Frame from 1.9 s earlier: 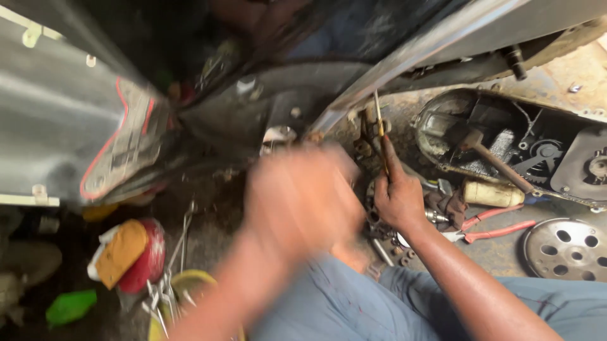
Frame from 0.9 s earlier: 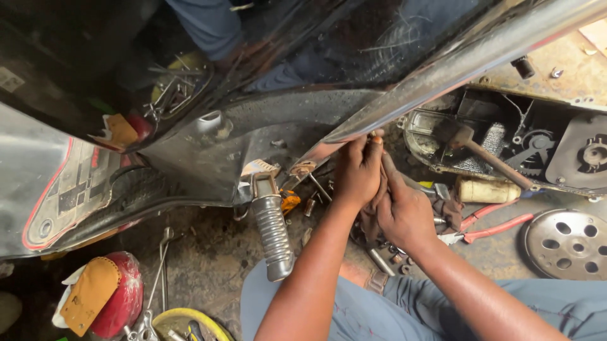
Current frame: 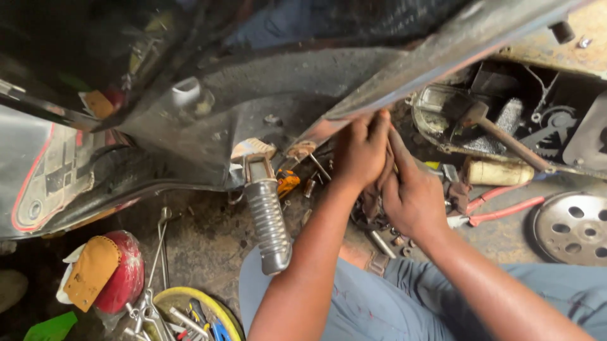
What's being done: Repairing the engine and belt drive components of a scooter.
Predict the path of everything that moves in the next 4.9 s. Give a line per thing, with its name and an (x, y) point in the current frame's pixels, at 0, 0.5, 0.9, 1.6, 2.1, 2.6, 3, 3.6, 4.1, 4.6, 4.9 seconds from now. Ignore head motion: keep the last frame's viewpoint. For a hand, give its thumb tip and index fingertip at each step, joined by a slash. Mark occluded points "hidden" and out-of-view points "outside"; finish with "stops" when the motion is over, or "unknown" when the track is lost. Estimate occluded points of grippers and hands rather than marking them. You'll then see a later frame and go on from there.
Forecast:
yellow-shafted flat screwdriver: hidden hidden (378, 117) (423, 225) (416, 301) (475, 272) (399, 258) (436, 146) (462, 136) (454, 133) (452, 138)
brown cleaning rag: (379, 185) (383, 184) (379, 177) (374, 170) (394, 183) (409, 210) (389, 201) (399, 199) (369, 152) (396, 60) (387, 77)
left hand: (385, 115)/(386, 110) (384, 117)/(383, 107) (380, 118)/(384, 107) (351, 118)/(369, 128) (379, 135)/(383, 136) (394, 147)/(423, 159) (370, 150)/(403, 166) (385, 192)/(402, 182) (345, 143)/(335, 139) (349, 54)/(332, 40) (339, 37)/(323, 32)
right hand: (390, 172)/(392, 125) (392, 171)/(392, 126) (390, 172)/(392, 128) (446, 279)/(444, 244) (456, 336)/(447, 300) (430, 267)/(447, 242) (379, 251)/(384, 237) (417, 184)/(413, 179) (440, 173)/(443, 154) (442, 172)/(440, 157) (442, 177)/(439, 163)

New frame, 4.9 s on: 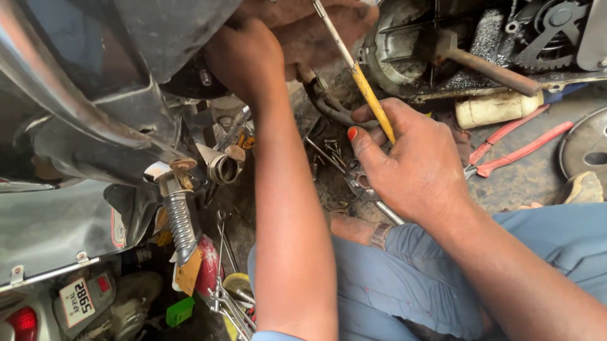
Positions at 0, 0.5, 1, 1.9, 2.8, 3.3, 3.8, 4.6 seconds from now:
yellow-shafted flat screwdriver: (363, 83) (368, 73) (370, 68) (369, 68) (373, 70) (372, 68) (368, 62) (361, 56)
brown cleaning rag: (313, 28) (313, 19) (305, 16) (310, 26) (296, 28) (298, 24) (296, 26) (292, 28)
left hand: (233, 10)/(223, 10) (236, 11)/(235, 13) (263, 28)/(246, 23) (249, 15)/(239, 18) outside outside unknown
right hand: (359, 133)/(364, 116) (361, 124)/(366, 108) (364, 118)/(369, 100) (362, 116)/(367, 100) (367, 121)/(370, 103) (364, 118)/(368, 102) (358, 108)/(364, 95) (353, 108)/(357, 93)

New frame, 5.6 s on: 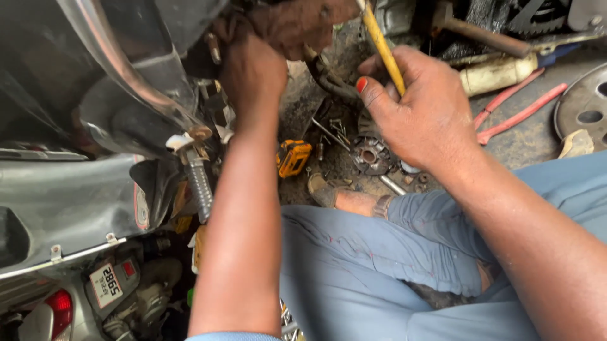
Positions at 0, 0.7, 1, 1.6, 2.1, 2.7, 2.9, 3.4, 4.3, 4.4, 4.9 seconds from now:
yellow-shafted flat screwdriver: (374, 30) (354, 93) (357, 88) (352, 103) (374, 56) (399, 39) (399, 41) (400, 42) (389, 52) (388, 51) (388, 57)
brown cleaning rag: (296, 25) (325, 136) (334, 149) (349, 150) (367, 109) (278, 41) (282, 44) (290, 53) (300, 67) (299, 66) (290, 65)
left hand: (266, 52)/(261, 54) (297, 151)/(298, 126) (294, 152)/(313, 142) (333, 153)/(336, 136) (366, 130)/(370, 122) (238, 47)/(233, 36) (226, 44)/(222, 27) (215, 19)/(195, 15) outside outside (221, 9)/(224, 8)
right hand: (365, 87)/(369, 72) (356, 131)/(353, 114) (348, 142)/(357, 123) (356, 140)/(361, 128) (369, 102)/(370, 94) (389, 85)/(394, 72) (393, 85)/(395, 70) (393, 90)/(396, 74) (388, 97)/(389, 78) stops

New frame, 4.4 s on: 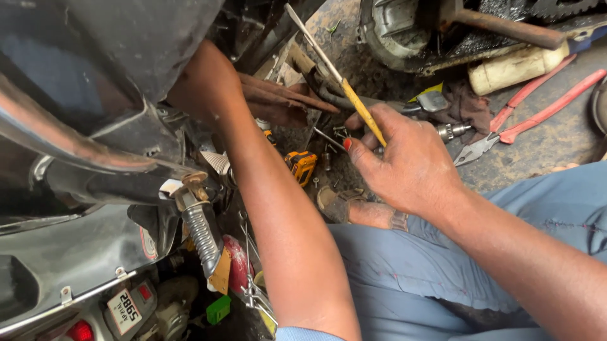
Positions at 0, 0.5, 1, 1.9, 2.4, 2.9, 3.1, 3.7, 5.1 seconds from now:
yellow-shafted flat screwdriver: (353, 97) (354, 103) (351, 96) (353, 96) (350, 93) (350, 93) (346, 92) (344, 95) (340, 90)
brown cleaning rag: (270, 99) (265, 93) (268, 92) (268, 106) (256, 90) (260, 89) (269, 95) (261, 92) (260, 86)
left hand: (183, 36)/(177, 37) (184, 46)/(188, 43) (170, 47)/(194, 42) (187, 96)/(183, 81) (202, 95)/(188, 75) (223, 76)/(197, 58) (209, 72)/(200, 58) (210, 72)/(160, 49) (196, 29)/(151, 31)
right hand: (356, 147)/(357, 124) (355, 146)/(356, 125) (352, 142)/(353, 120) (356, 142)/(358, 119) (353, 140)/(354, 115) (354, 137)/(356, 117) (352, 139)/(354, 117) (349, 140)/(355, 121) (344, 138)/(349, 118)

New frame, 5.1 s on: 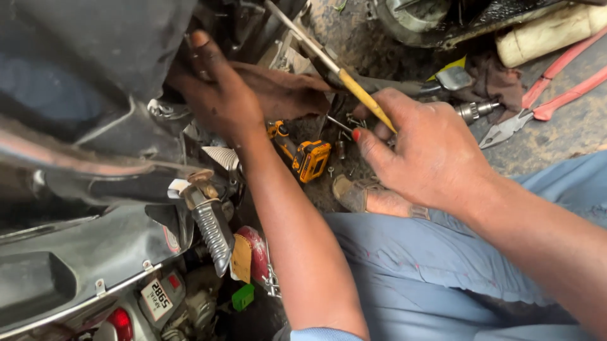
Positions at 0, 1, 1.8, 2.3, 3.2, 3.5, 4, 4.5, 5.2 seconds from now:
yellow-shafted flat screwdriver: (355, 88) (359, 98) (353, 96) (354, 92) (342, 98) (324, 126) (265, 107) (239, 106) (228, 115)
brown cleaning rag: (273, 92) (276, 99) (276, 94) (267, 86) (275, 120) (247, 92) (244, 93) (232, 91) (232, 89)
left hand: (204, 43)/(163, 51) (204, 54)/(170, 55) (177, 61)/(185, 42) (272, 97)/(239, 83) (268, 151)/(249, 138) (241, 105)/(183, 109) (252, 129)/(203, 125) (242, 119)/(246, 107) (237, 124)/(230, 107)
right hand: (363, 139)/(367, 117) (368, 146)/(374, 126) (365, 146)/(370, 123) (364, 141)/(368, 117) (366, 133)/(367, 116) (363, 149)/(342, 107) (317, 140)/(288, 107) (275, 135)/(255, 115) (267, 132)/(233, 109)

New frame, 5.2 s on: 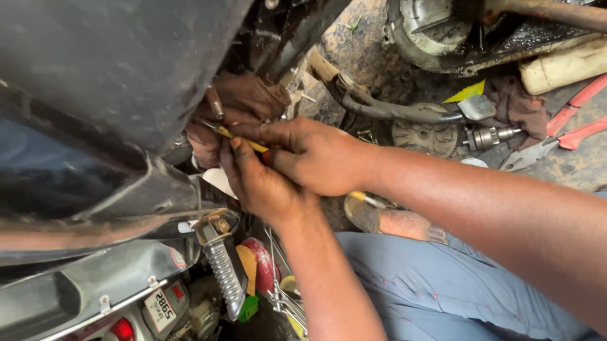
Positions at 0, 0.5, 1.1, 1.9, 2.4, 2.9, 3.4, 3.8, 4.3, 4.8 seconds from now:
yellow-shafted flat screwdriver: (233, 135) (267, 118) (251, 130) (277, 122) (292, 117) (269, 137) (287, 121) (275, 132) (262, 132) (271, 146)
brown cleaning rag: (239, 106) (236, 104) (244, 94) (239, 111) (254, 86) (260, 98) (247, 108) (252, 102) (232, 117) hidden
left hand: (243, 144)/(236, 125) (265, 133)/(267, 116) (259, 152)/(262, 125) (256, 135)/(231, 115) (273, 107)/(274, 105) (259, 122)/(246, 116) (236, 118)/(235, 110) (232, 107)/(243, 105) (233, 110)/(245, 103) (241, 121)/(249, 117)
right hand: (276, 158)/(240, 130) (308, 163)/(295, 125) (283, 172)/(257, 131) (312, 189)/(304, 166) (332, 168)/(328, 140) (318, 182)/(309, 160) (346, 183)/(326, 138) (329, 190)/(301, 121) (312, 183)/(292, 142) (318, 203)/(321, 146)

